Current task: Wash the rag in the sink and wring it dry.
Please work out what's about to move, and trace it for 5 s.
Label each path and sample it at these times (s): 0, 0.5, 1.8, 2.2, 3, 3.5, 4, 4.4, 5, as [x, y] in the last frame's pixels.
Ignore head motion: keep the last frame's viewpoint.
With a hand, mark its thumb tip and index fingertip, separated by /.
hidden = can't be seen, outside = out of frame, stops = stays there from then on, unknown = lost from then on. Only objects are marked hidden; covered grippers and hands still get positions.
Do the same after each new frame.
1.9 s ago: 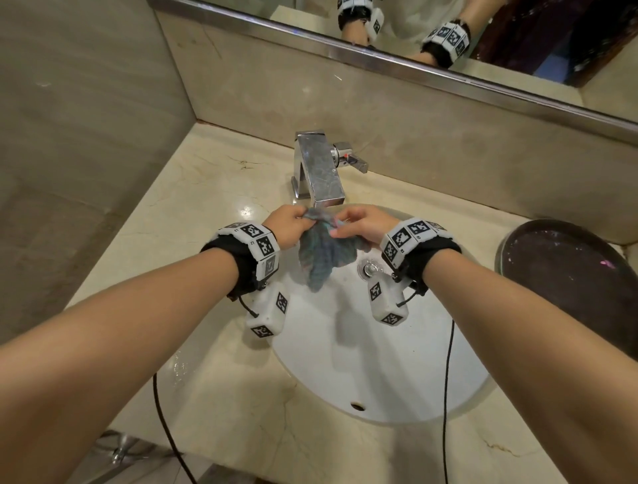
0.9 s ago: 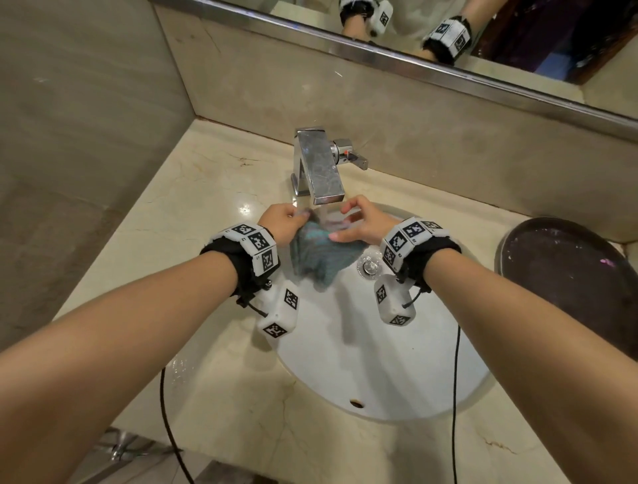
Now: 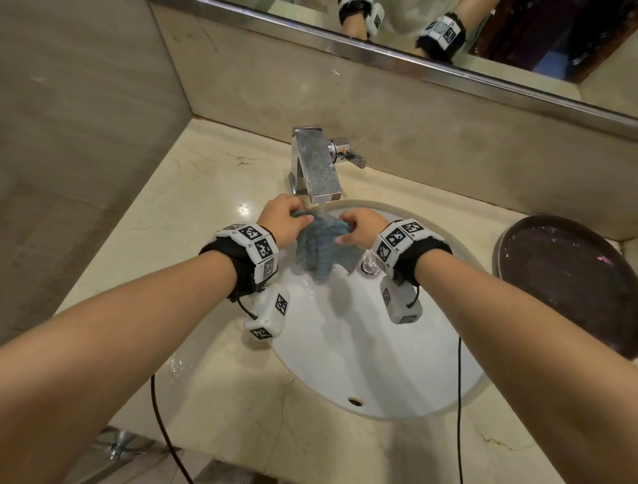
blue and pink striped rag: [322, 242] [325, 245] [324, 244] [317, 246] [312, 240] [326, 250] [311, 255] [326, 256] [346, 225]
left hand: [310, 214]/[306, 222] [319, 238]/[315, 212] [312, 226]/[314, 219] [308, 242]/[306, 235] [311, 231]/[295, 240] [321, 225]/[317, 225] [321, 222]/[315, 223] [345, 226]/[339, 233] [356, 184]/[349, 187]
right hand: [334, 238]/[337, 233] [320, 222]/[314, 213] [339, 234]/[335, 222] [331, 219]/[332, 218] [328, 213]/[320, 205] [325, 219]/[328, 214] [365, 181]/[355, 162] [352, 248]/[347, 227] [374, 219]/[379, 218]

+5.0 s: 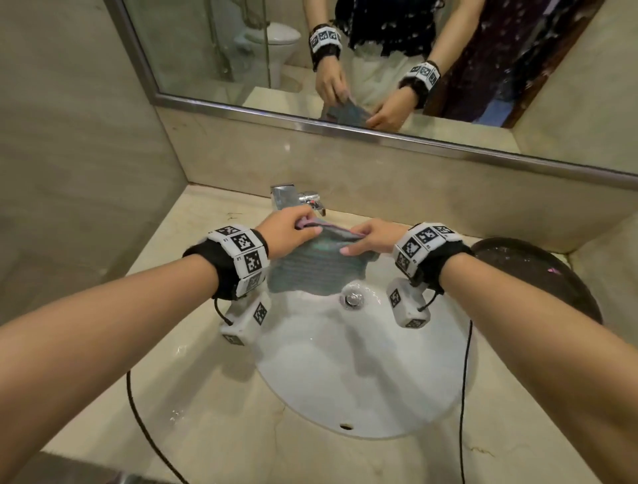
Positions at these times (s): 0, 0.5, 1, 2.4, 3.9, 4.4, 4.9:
blue and pink striped rag: [317, 259] [355, 259] [357, 242] [364, 230] [391, 241] [391, 235] [388, 243]
left hand: [320, 226]/[314, 229] [343, 201]/[337, 216] [367, 213]/[369, 216] [376, 260]/[352, 221] [382, 243]/[380, 230] [393, 246]/[395, 246] [376, 241]/[379, 233]
right hand: [341, 253]/[344, 251] [379, 227]/[389, 228] [391, 220]/[388, 220] [376, 216]/[359, 205] [389, 252]/[393, 250] [398, 243]/[400, 227] [385, 254]/[391, 259]

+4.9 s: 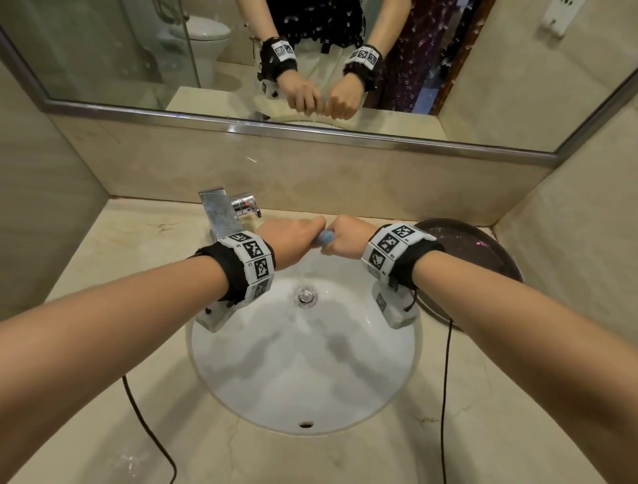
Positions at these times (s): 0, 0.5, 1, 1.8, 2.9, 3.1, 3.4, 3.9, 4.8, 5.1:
blue and pink striped rag: [325, 237] [320, 229] [323, 227] [328, 214] [303, 227] [308, 221] [297, 229] [285, 244] [125, 293] [48, 328]
left hand: [312, 237]/[315, 229] [328, 221]/[325, 233] [308, 221]/[306, 210] [334, 211]/[331, 226] [292, 221]/[285, 216] [304, 232]/[298, 221] [306, 249]/[293, 228] [275, 246]/[262, 243] [113, 306]/[109, 276] [2, 328]/[10, 333]
right hand: [323, 249]/[330, 253] [331, 237]/[321, 207] [316, 247]/[330, 243] [335, 222]/[322, 181] [303, 242]/[311, 249] [321, 223]/[319, 217] [312, 233]/[306, 219] [297, 245]/[301, 245] [113, 285]/[127, 280] [13, 302]/[21, 292]

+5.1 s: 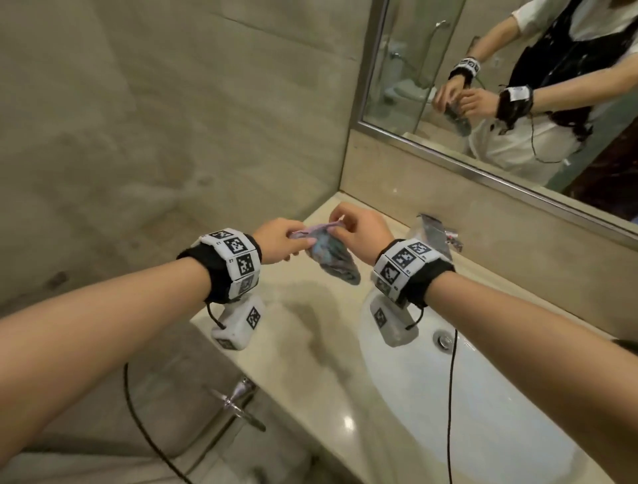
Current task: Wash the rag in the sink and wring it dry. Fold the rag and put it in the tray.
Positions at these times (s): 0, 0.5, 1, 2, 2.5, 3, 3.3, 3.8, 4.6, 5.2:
blue and pink striped rag: [330, 251] [315, 236] [314, 229] [318, 222] [320, 205] [308, 285] [305, 298] [307, 281] stops
left hand: [313, 238]/[309, 244] [292, 230]/[291, 216] [289, 198]/[284, 196] [277, 185]/[271, 182] [273, 177]/[267, 170] [261, 313]/[261, 306] [260, 310]/[259, 305] [263, 260]/[259, 261] [265, 307]/[260, 307] [279, 292]/[274, 289]
right hand: [330, 227]/[331, 224] [305, 199]/[312, 203] [311, 204]/[328, 215] [342, 204]/[358, 218] [370, 169]/[369, 169] [358, 305]/[356, 304] [345, 297]/[345, 297] [337, 251]/[338, 254] [351, 298]/[354, 297] [347, 287]/[354, 296]

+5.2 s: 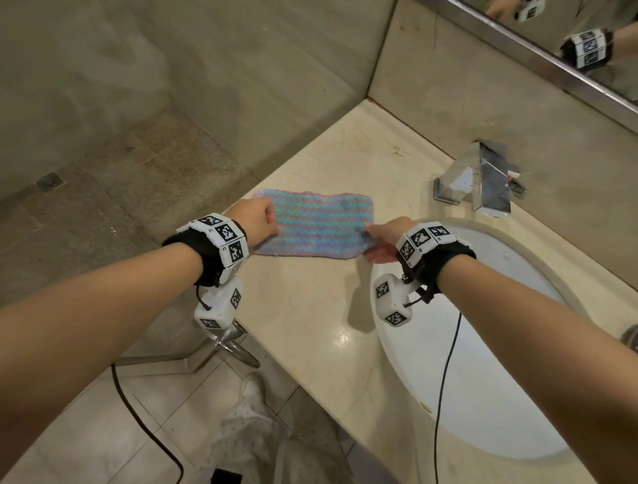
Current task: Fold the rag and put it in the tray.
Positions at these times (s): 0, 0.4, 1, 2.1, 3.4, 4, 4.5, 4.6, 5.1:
blue and pink striped rag: [315, 224] [315, 223] [312, 226] [285, 227] [281, 227] [277, 220] [353, 165] [395, 164] outside
left hand: [279, 229]/[272, 226] [277, 245]/[279, 238] [276, 246]/[278, 243] [265, 228]/[272, 210] [267, 243]/[274, 211] [256, 224]/[261, 206] [327, 146]/[329, 182] [362, 130]/[374, 176] [632, 314]/[630, 284]
right hand: [363, 230]/[371, 243] [366, 240]/[373, 238] [361, 237]/[363, 237] [301, 228]/[299, 228] [311, 207]/[315, 203] [292, 205]/[295, 199] [372, 145]/[380, 135] [420, 143]/[433, 133] outside

